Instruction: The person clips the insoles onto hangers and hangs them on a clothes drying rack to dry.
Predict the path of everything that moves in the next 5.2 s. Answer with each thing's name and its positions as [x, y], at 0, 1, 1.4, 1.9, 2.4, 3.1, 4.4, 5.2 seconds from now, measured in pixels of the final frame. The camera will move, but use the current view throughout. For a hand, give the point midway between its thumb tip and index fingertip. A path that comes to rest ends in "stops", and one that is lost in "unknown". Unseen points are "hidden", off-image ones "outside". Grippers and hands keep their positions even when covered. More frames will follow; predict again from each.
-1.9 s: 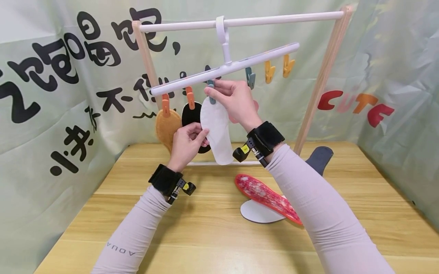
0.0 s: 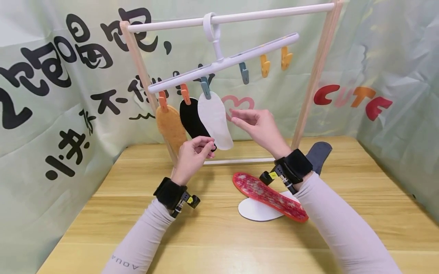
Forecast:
left hand: [217, 143] [233, 161] [238, 170] [242, 180] [244, 190] [246, 196] [245, 194] [244, 192]
right hand: [235, 117] [252, 150] [255, 161] [259, 174] [266, 184] [268, 190] [266, 187] [263, 184]

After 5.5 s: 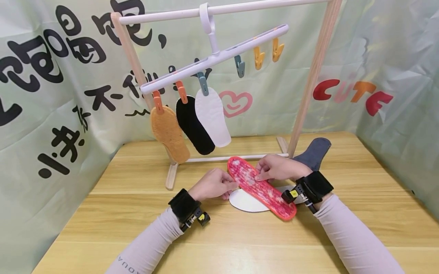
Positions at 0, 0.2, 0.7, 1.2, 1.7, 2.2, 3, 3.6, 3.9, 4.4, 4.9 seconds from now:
red patterned insole: [261, 189] [259, 187] [256, 183] [253, 180] [250, 177] [248, 175] [247, 171] [246, 168] [245, 165] [245, 162] [243, 155]
left hand: [241, 188] [241, 188] [241, 189] [241, 184] [241, 179] [241, 174] [241, 169] [240, 165] [240, 162] [240, 158] [239, 152]
right hand: [261, 180] [260, 179] [257, 175] [256, 172] [255, 169] [254, 168] [253, 165] [253, 162] [253, 160] [253, 157] [252, 151]

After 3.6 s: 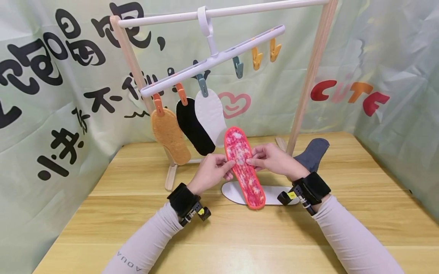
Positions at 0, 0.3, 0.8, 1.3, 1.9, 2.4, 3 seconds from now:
red patterned insole: [245, 168] [244, 166] [244, 162] [242, 156] [240, 146] [240, 137] [238, 132]
left hand: [239, 165] [239, 163] [239, 159] [238, 153] [236, 144] [237, 136] [234, 130]
right hand: [251, 163] [252, 161] [252, 158] [251, 151] [250, 110] [246, 76] [240, 58]

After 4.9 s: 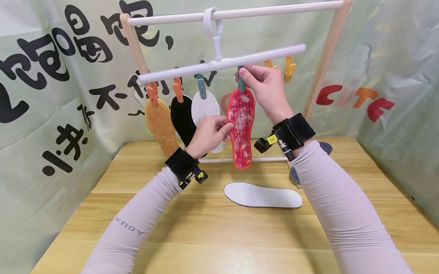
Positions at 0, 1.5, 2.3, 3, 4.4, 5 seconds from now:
red patterned insole: [241, 128] [241, 124] [242, 118] [242, 110] stops
left hand: [237, 128] [237, 124] [235, 135] [238, 149] [244, 181] [244, 199]
right hand: [242, 69] [243, 70] [253, 97] [256, 124] [259, 182] [259, 191]

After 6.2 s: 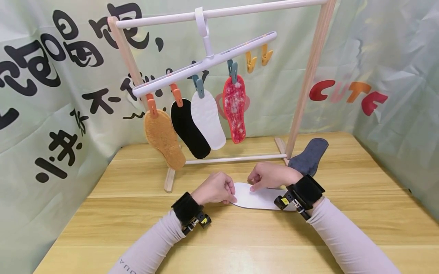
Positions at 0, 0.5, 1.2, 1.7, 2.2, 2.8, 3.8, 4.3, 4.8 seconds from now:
smooth white insole: [261, 198] [260, 195] [258, 189] [251, 182] [248, 179] [246, 176] [242, 169] [241, 161] [242, 156]
left hand: [238, 200] [237, 198] [235, 191] [238, 187] [239, 183] [238, 178] [237, 169] [237, 162] [238, 156]
right hand: [254, 190] [251, 187] [253, 177] [252, 169] [252, 167] [252, 166] [252, 161] [253, 150] [256, 137]

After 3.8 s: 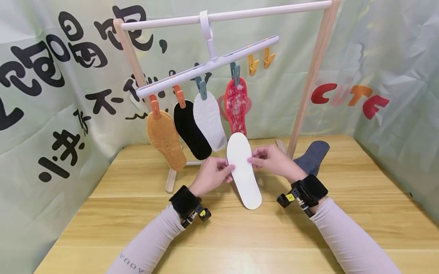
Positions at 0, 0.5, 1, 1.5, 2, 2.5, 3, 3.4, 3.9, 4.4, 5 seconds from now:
smooth white insole: [244, 170] [242, 162] [243, 158] [246, 153] [247, 147] [248, 142] [247, 140] stops
left hand: [238, 170] [238, 163] [240, 158] [242, 154] [243, 147] [244, 143] [243, 141] stops
right hand: [254, 162] [254, 151] [257, 139] [260, 107] [260, 83] [256, 62] [257, 59] [257, 62] [254, 71] stops

